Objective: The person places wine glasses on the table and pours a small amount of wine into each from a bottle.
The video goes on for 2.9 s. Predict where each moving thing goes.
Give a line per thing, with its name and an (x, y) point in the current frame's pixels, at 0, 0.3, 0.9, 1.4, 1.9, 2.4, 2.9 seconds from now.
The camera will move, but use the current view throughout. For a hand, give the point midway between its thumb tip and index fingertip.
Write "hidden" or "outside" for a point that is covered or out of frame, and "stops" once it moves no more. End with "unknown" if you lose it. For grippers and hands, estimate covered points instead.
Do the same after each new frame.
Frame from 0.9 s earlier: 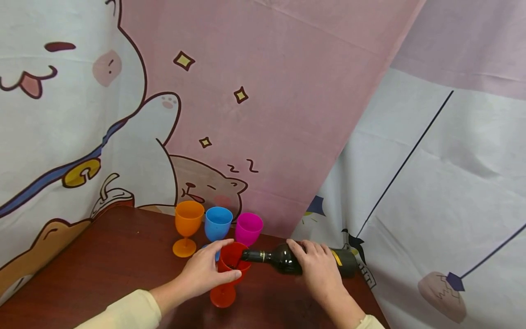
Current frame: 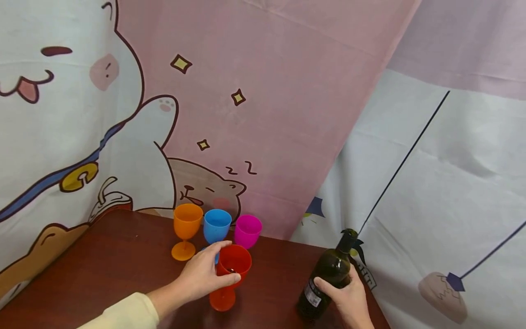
red plastic wine glass: (230, 274) (230, 274) (230, 273) (268, 267) (277, 250) (278, 247) (275, 245)
dark green wine bottle: (327, 278) (350, 288) (353, 291) (352, 290) (351, 290) (351, 289) hidden
left hand: (242, 260) (242, 260) (244, 258) (281, 253) (289, 236) (293, 238) unknown
right hand: (331, 267) (353, 279) stops

